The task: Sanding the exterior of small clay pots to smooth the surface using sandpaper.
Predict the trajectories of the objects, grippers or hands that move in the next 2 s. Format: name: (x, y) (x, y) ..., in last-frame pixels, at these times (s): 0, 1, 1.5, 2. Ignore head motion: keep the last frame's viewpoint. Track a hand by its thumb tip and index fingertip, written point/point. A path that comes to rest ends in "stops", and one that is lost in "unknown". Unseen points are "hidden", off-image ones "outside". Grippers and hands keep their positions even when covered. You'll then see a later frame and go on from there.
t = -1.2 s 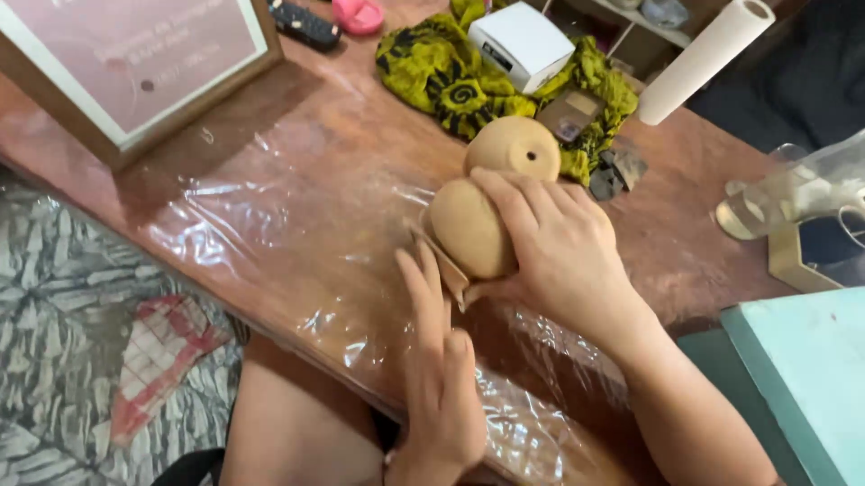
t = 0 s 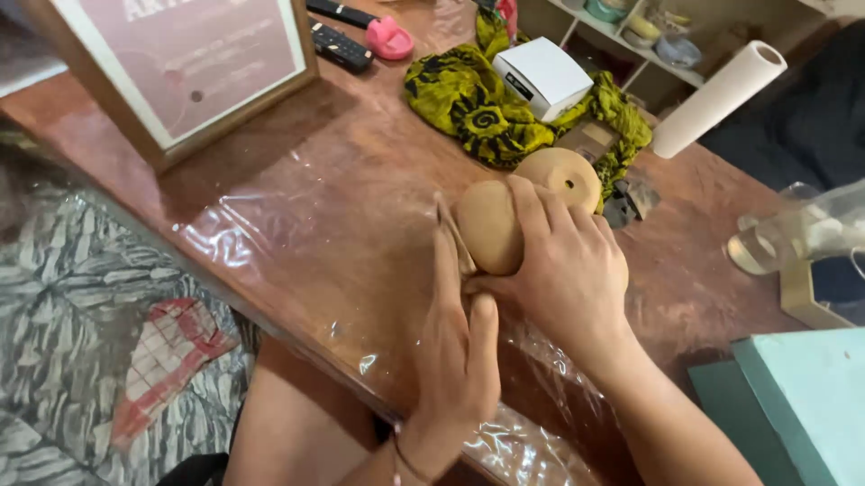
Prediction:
folded piece of sandpaper: (457, 240) (468, 251) (461, 208) (475, 236)
rounded tan clay pot: (492, 227) (504, 215) (504, 211) (508, 207)
left hand: (479, 291)/(438, 210) (442, 223)/(455, 223) (450, 180)/(467, 179) (458, 210)/(485, 209)
right hand: (475, 283)/(517, 178) (494, 271)/(530, 167) (493, 267)/(527, 163) (493, 262)/(533, 161)

